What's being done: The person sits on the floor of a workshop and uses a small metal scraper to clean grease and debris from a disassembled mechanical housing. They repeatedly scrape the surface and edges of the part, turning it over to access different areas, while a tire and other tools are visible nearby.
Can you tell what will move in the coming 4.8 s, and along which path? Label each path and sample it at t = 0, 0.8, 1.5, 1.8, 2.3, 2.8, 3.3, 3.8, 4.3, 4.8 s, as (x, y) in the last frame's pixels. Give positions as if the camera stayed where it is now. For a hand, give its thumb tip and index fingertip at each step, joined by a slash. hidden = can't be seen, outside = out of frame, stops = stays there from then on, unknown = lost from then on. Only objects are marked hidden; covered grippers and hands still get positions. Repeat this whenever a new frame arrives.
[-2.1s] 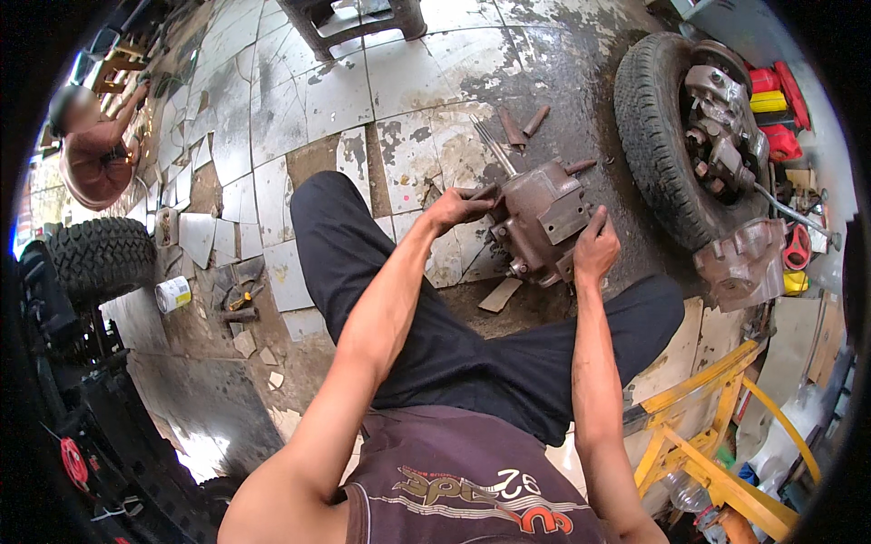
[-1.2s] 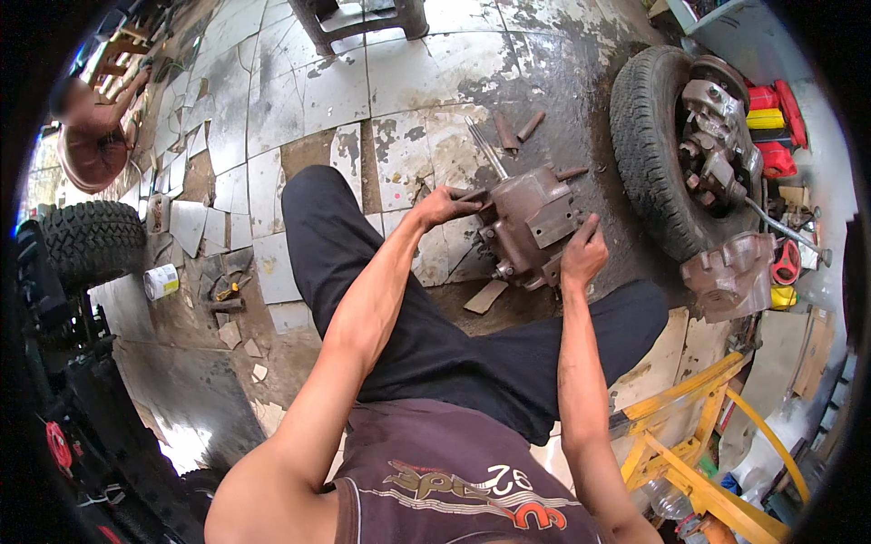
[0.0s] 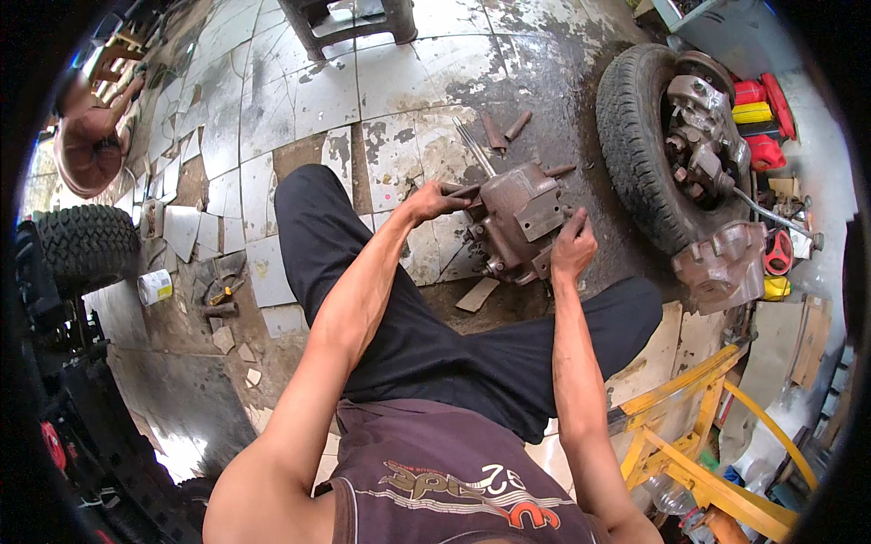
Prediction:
small flat brown scraper (folded abrasive piece): (463, 193) (470, 190) (416, 172) (440, 176) (440, 195) (442, 189) (465, 206) (469, 194) (471, 187) (467, 185)
left hand: (470, 203)/(469, 199) (476, 202)/(472, 198) (421, 182)/(415, 179) (449, 180)/(449, 188) (452, 193)/(457, 200) (438, 187)/(435, 188) (457, 207)/(464, 201) (489, 194)/(460, 182) (493, 194)/(460, 178) (502, 207)/(461, 177)
right hand: (580, 209)/(572, 213) (582, 210)/(576, 210) (585, 207)/(576, 210) (587, 208)/(580, 208) (590, 207)/(585, 210) (599, 209)/(599, 213) (595, 200)/(600, 206) (582, 199)/(585, 206) (579, 200)/(580, 206) (580, 202)/(576, 206)

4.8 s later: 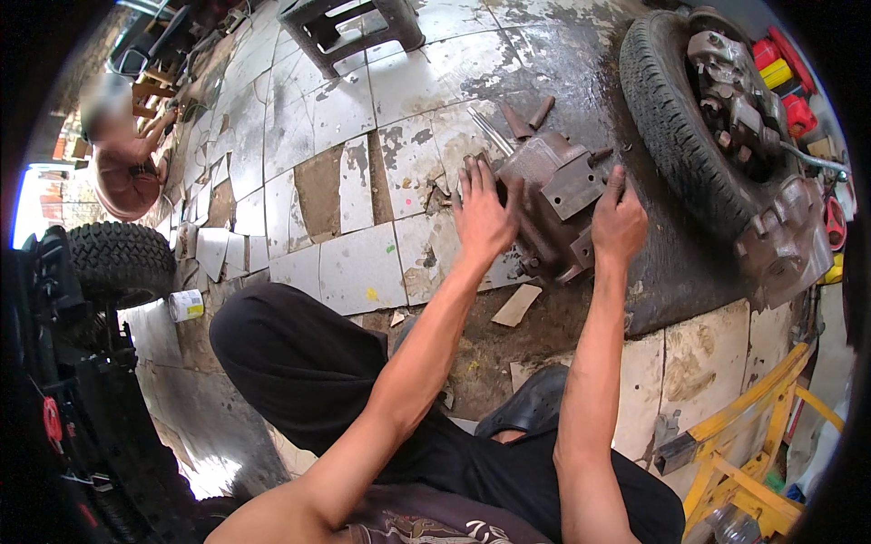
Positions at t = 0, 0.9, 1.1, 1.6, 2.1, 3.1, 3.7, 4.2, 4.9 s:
small flat brown scraper (folded abrasive piece): (487, 173) (487, 168) (486, 166) (495, 179) (523, 179) (519, 154) (535, 141) (513, 139) (533, 168)
left hand: (529, 192)/(480, 166) (544, 202)/(488, 166) (539, 197)/(488, 165) (502, 185)/(492, 162) (543, 215)/(538, 199) (543, 167)/(502, 143) (539, 148)/(510, 142) (514, 150)/(506, 149) (543, 187)/(518, 164)

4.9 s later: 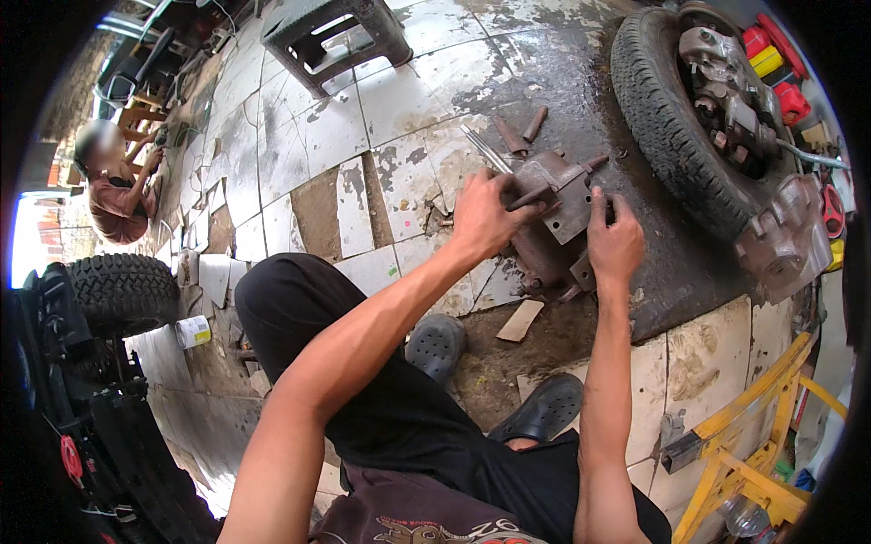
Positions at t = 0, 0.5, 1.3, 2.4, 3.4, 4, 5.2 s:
small flat brown scraper (folded abrasive piece): (525, 189) (522, 175) (510, 141) (546, 176) (521, 181) (530, 174) (523, 179)
left hand: (537, 208)/(510, 185) (543, 198)/(510, 168) (525, 147)/(519, 149) (555, 203)/(544, 203) (521, 201)/(509, 194) (538, 191)/(516, 153) (534, 197)/(534, 161)
right hand: (598, 190)/(607, 207) (592, 188)/(600, 206) (598, 185)/(604, 198) (576, 177)/(566, 183) (605, 191)/(605, 195) stops

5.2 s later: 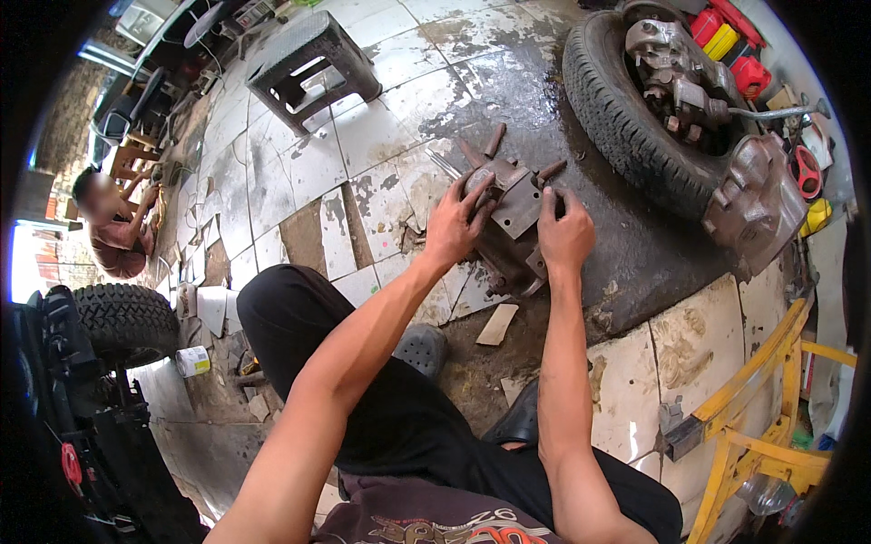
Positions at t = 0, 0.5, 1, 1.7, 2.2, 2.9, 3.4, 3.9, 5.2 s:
left hand: (494, 203)/(491, 171) (499, 194)/(481, 163) (495, 191)/(474, 173) (500, 195)/(472, 172) (498, 204)/(475, 169) (491, 208)/(465, 174) (498, 198)/(471, 163) (492, 210)/(460, 175) (493, 207)/(462, 176)

